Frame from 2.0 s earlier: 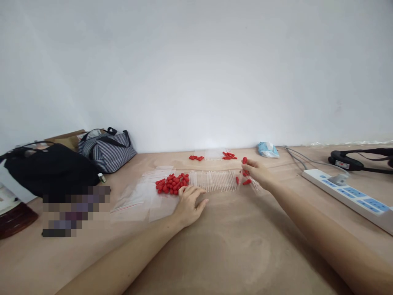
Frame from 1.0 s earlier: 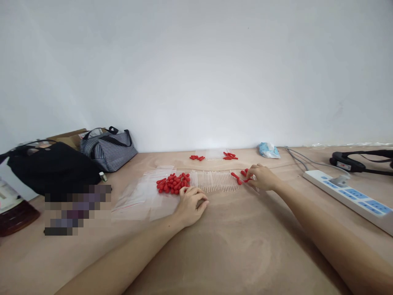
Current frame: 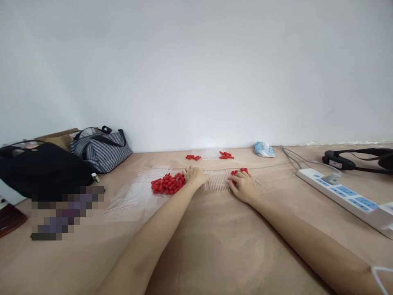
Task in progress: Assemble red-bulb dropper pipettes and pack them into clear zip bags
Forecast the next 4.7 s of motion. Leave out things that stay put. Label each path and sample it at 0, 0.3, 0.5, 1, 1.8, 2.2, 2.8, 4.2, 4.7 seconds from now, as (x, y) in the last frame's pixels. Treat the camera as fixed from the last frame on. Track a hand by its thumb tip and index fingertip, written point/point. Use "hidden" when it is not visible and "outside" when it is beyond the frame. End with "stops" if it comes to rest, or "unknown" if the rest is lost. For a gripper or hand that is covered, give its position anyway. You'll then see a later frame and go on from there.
red rubber bulb: hidden hidden hidden hidden (213, 197) (213, 198) (214, 199) (216, 188) (240, 165)
clear glass pipette tube: hidden hidden hidden hidden (204, 197) (204, 198) (205, 200) (205, 196) (248, 178)
left hand: (206, 175)/(199, 173) (204, 173)/(199, 174) (208, 177)/(199, 176) (208, 176)/(204, 175) (199, 198)/(204, 199) (198, 199)/(205, 198) (197, 200)/(207, 200) (202, 202)/(201, 201) (201, 203)/(202, 203)
right hand: (229, 181)/(228, 181) (232, 180)/(227, 174) (231, 181)/(227, 171) (230, 181)/(229, 172) (214, 201)/(209, 199) (214, 202)/(211, 202) (213, 203)/(210, 203) (211, 189)/(211, 186) (240, 166)/(239, 164)

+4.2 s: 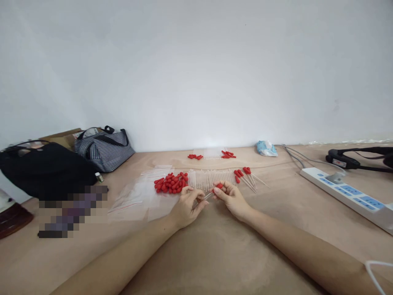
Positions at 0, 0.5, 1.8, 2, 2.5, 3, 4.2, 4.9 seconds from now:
red rubber bulb: (219, 187) (243, 163) hidden hidden hidden hidden hidden hidden
clear glass pipette tube: (208, 195) (251, 177) hidden hidden hidden hidden hidden hidden
red rubber bulb: hidden hidden hidden hidden (221, 193) (217, 200) (219, 204) (217, 205)
clear glass pipette tube: hidden hidden hidden hidden (204, 195) (205, 198) (208, 203) (208, 205)
left hand: (206, 201)/(205, 199) (204, 202)/(205, 202) (198, 177)/(194, 175) (198, 176)/(195, 175) (198, 197)/(201, 197) (199, 200)/(204, 200) (202, 204)/(209, 203) (205, 204)/(210, 204)
right hand: (214, 188)/(214, 185) (242, 165)/(241, 163) (238, 178)/(240, 178) (238, 176)/(240, 178) (223, 195)/(220, 190) (217, 204)/(213, 204) (214, 207)/(213, 209) (213, 208)/(210, 207)

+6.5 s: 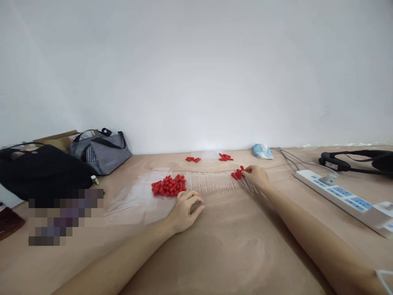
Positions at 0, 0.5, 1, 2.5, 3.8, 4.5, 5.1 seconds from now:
clear glass pipette tube: hidden hidden hidden hidden (210, 199) (206, 203) (208, 208)
right hand: (244, 172)/(245, 174) (244, 173)/(249, 173) (243, 173)/(247, 177) (234, 181)/(233, 180) (214, 200)/(217, 201) (210, 206)/(213, 207) (211, 208)/(215, 212)

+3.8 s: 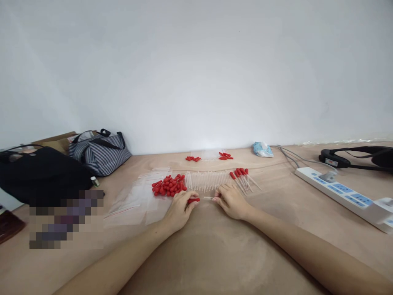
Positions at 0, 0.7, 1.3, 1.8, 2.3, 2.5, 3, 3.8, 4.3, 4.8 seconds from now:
red rubber bulb: (194, 200) (195, 202) (197, 209) (197, 209) (198, 207) (197, 204) (241, 163) hidden hidden hidden
clear glass pipette tube: (211, 198) (207, 202) (208, 207) (207, 209) (207, 207) (206, 205) (248, 173) hidden hidden hidden
left hand: (195, 203)/(199, 199) (199, 203)/(200, 204) (202, 209)/(202, 211) (202, 209)/(203, 212) (202, 208)/(204, 211) (199, 205)/(202, 203) (194, 203)/(196, 201) (188, 192)/(185, 189) (184, 182)/(179, 186) (181, 181)/(180, 185)
right hand: (214, 199)/(217, 200) (211, 204)/(214, 206) (211, 207)/(216, 211) (210, 206)/(211, 212) (208, 206)/(208, 212) (210, 207)/(210, 209) (246, 172)/(246, 175) (231, 179)/(233, 182) (231, 178)/(233, 180) unknown

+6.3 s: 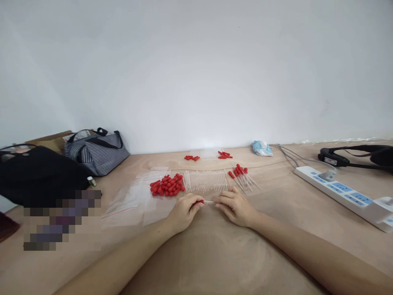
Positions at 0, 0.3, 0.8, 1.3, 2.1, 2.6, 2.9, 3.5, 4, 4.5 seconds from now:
red rubber bulb: (200, 202) (199, 206) (201, 209) (202, 210) (239, 167) hidden hidden hidden hidden hidden
red rubber bulb: hidden hidden hidden hidden hidden hidden hidden (195, 189) (200, 210) (199, 202)
clear glass pipette tube: hidden hidden hidden hidden hidden hidden hidden (221, 171) (215, 196) (212, 200)
left hand: (202, 203)/(205, 206) (204, 207)/(204, 210) (205, 209)/(205, 212) (205, 210)/(206, 214) (198, 203)/(200, 201) (195, 197)/(194, 196) (182, 177)/(181, 176) (193, 190)/(196, 189) (203, 213)/(206, 203) (201, 204)/(204, 204)
right hand: (218, 206)/(213, 206) (218, 206)/(216, 209) (217, 208)/(216, 213) (214, 208)/(213, 214) (240, 177)/(239, 177) (230, 176)/(231, 178) (230, 177)/(229, 177) (229, 177)/(226, 177) (225, 199)/(220, 199) (220, 201)/(218, 203)

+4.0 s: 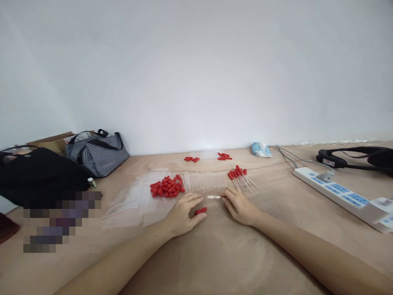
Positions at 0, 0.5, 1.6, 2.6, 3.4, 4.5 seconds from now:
red rubber bulb: (200, 211) (199, 204) (200, 211) (225, 169) (232, 172) hidden
clear glass pipette tube: (214, 197) (212, 201) (210, 210) (233, 179) hidden hidden
left hand: (203, 214)/(206, 204) (201, 205)/(204, 205) (204, 212)/(205, 216) (196, 205)/(198, 193) (196, 203)/(196, 202) unknown
right hand: (224, 200)/(219, 200) (220, 202)/(218, 205) (218, 209)/(215, 213) (234, 181)/(232, 181) (235, 179)/(234, 180) (224, 175)/(228, 179)

